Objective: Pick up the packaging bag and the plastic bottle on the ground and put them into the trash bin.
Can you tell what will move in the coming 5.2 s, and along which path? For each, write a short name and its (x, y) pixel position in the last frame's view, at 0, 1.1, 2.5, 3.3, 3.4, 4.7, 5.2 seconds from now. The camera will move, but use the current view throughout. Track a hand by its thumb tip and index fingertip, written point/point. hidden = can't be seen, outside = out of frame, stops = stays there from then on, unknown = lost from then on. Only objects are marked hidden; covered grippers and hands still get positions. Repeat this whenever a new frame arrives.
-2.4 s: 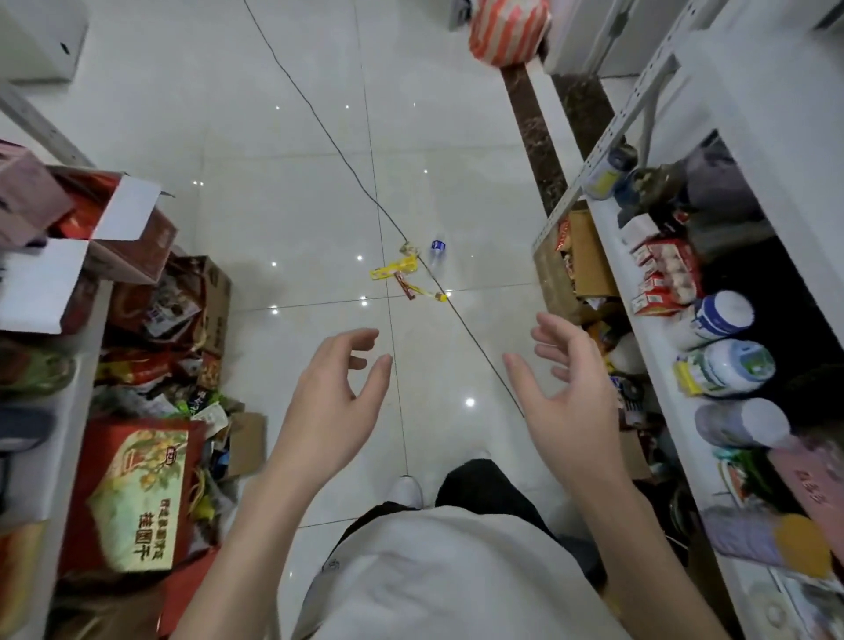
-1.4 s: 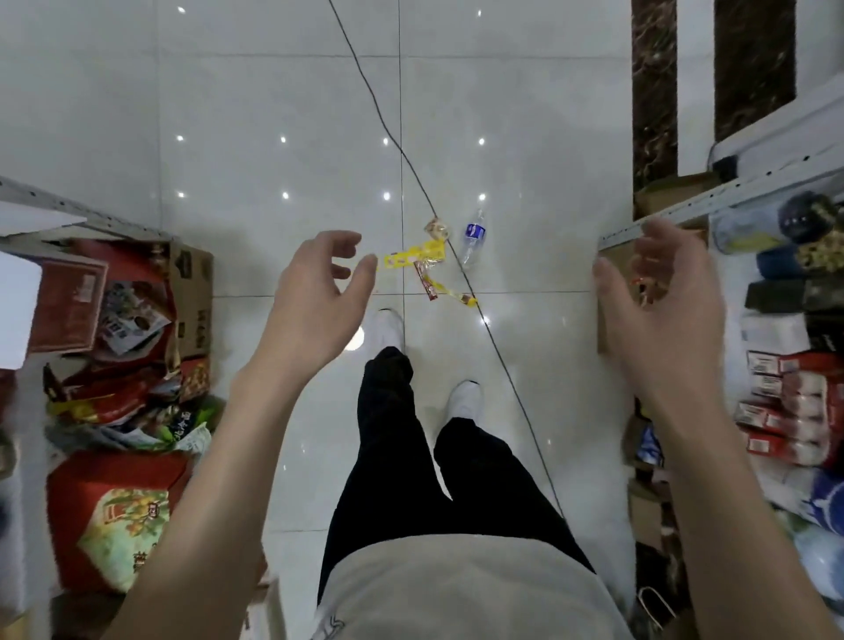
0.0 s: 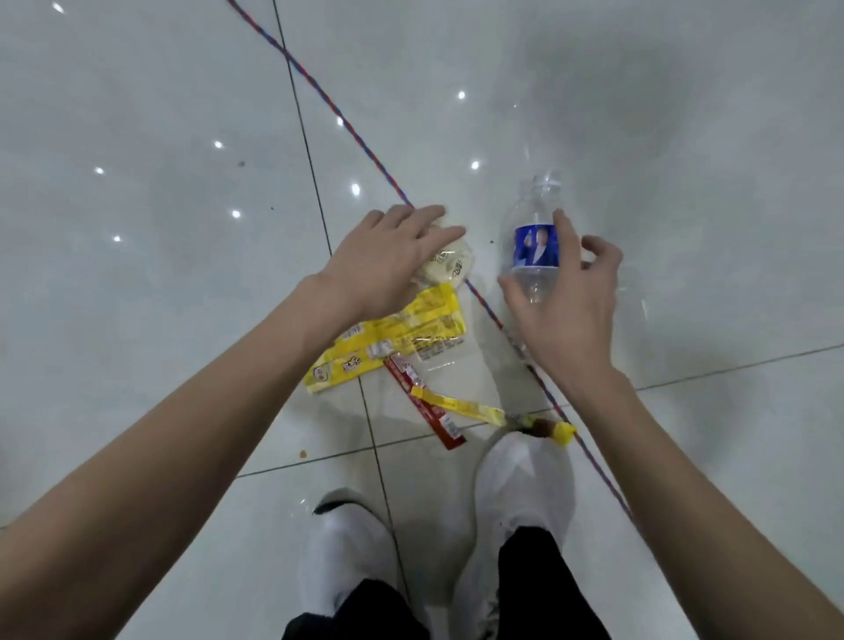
clear plastic bottle with blue label: (535, 264) hidden hidden hidden hidden outside outside
small beige packaging bag: (444, 261) hidden hidden hidden hidden outside hidden

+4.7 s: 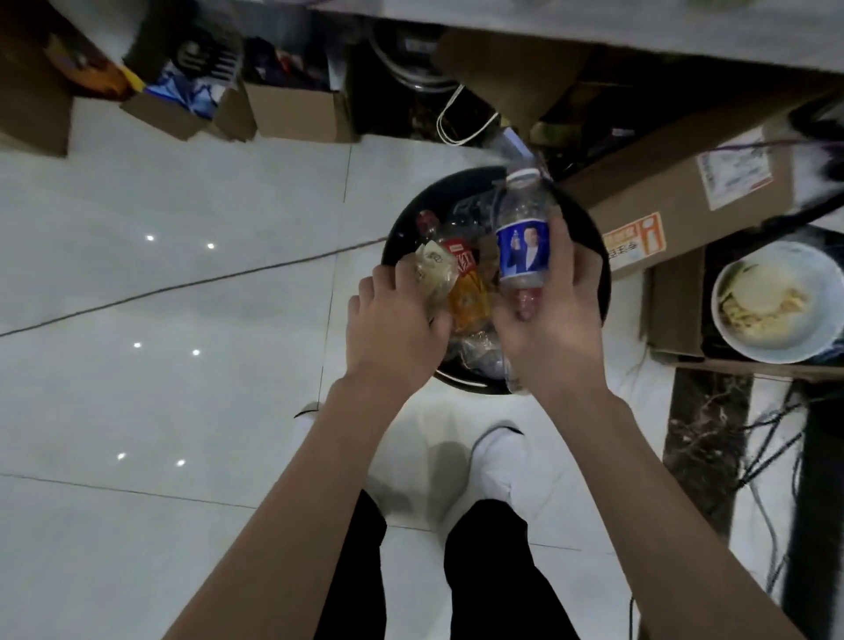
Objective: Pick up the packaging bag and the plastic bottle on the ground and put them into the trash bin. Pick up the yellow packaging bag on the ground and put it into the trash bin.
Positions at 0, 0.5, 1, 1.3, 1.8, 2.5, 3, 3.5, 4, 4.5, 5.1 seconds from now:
clear plastic bottle with blue label: (522, 264) (481, 271) (492, 277) stops
left hand: (442, 304)/(409, 261) (437, 294)/(403, 252) (362, 294)/(324, 246) unknown
right hand: (493, 292)/(560, 213) (480, 283)/(502, 232) (457, 259)/(489, 196) unknown

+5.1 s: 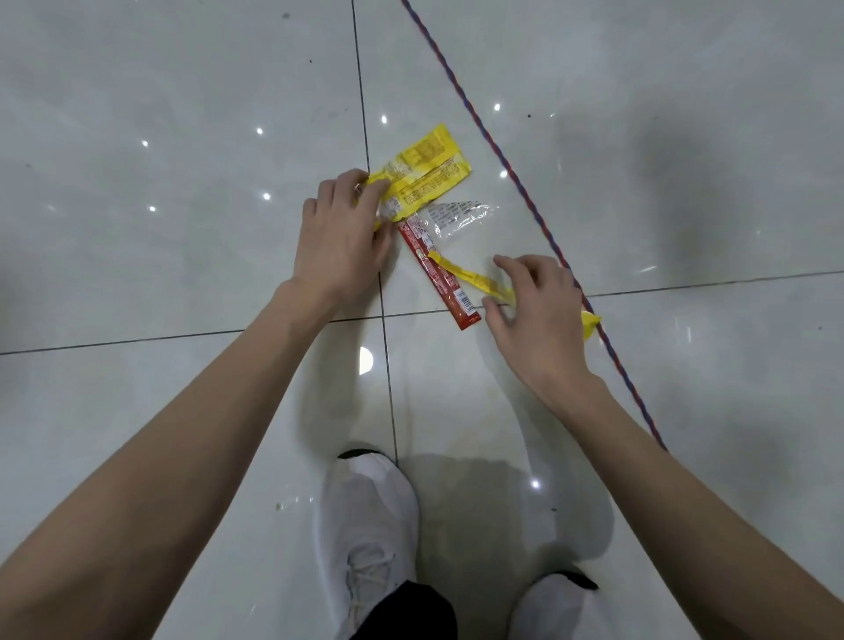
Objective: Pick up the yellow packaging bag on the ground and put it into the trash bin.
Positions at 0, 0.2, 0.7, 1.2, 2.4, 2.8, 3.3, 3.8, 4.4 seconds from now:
wide yellow packaging bag: (413, 178) (398, 169) (400, 91) hidden hidden hidden hidden hidden hidden
narrow yellow wrapper strip: (504, 293) (498, 284) (533, 242) hidden hidden hidden hidden hidden hidden
left hand: (383, 226)/(377, 191) (369, 213)/(360, 186) (366, 165)/(350, 126) unknown
right hand: (493, 300)/(503, 263) (493, 287)/(500, 273) (534, 252)/(541, 232) unknown

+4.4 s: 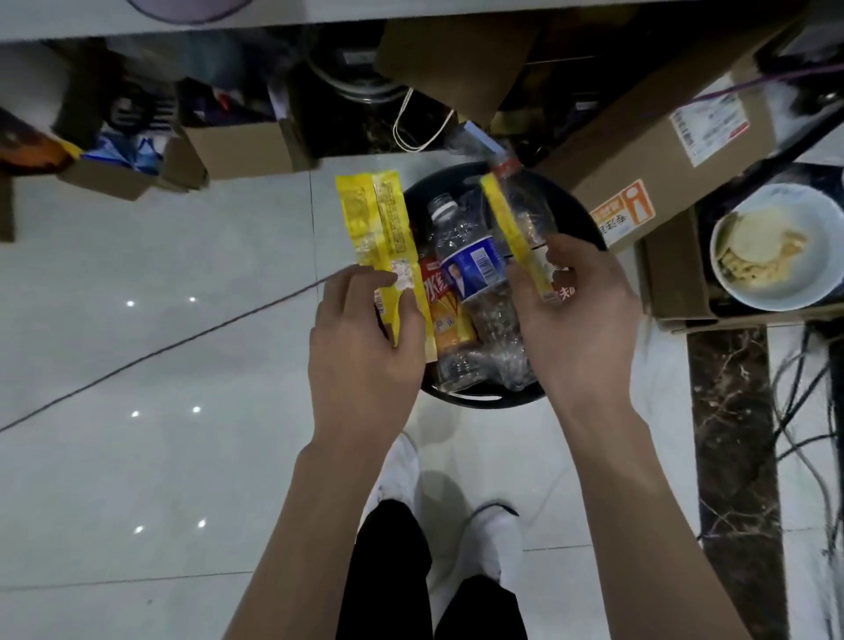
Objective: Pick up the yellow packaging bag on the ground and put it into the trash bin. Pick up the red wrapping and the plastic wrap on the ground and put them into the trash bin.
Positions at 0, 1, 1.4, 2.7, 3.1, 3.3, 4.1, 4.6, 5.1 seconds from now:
wide yellow packaging bag: (384, 257) (399, 273) stops

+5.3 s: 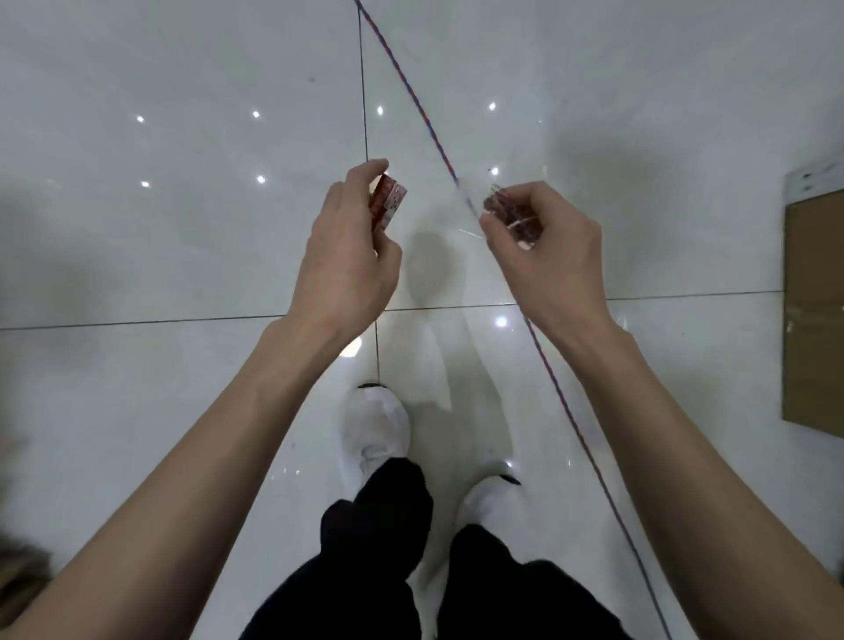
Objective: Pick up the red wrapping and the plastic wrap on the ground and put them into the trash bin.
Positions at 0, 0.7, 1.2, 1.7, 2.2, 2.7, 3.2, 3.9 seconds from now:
red wrapper: (385, 207) hidden hidden hidden hidden hidden hidden outside
clear plastic wrap: (501, 215) hidden hidden hidden hidden hidden hidden outside

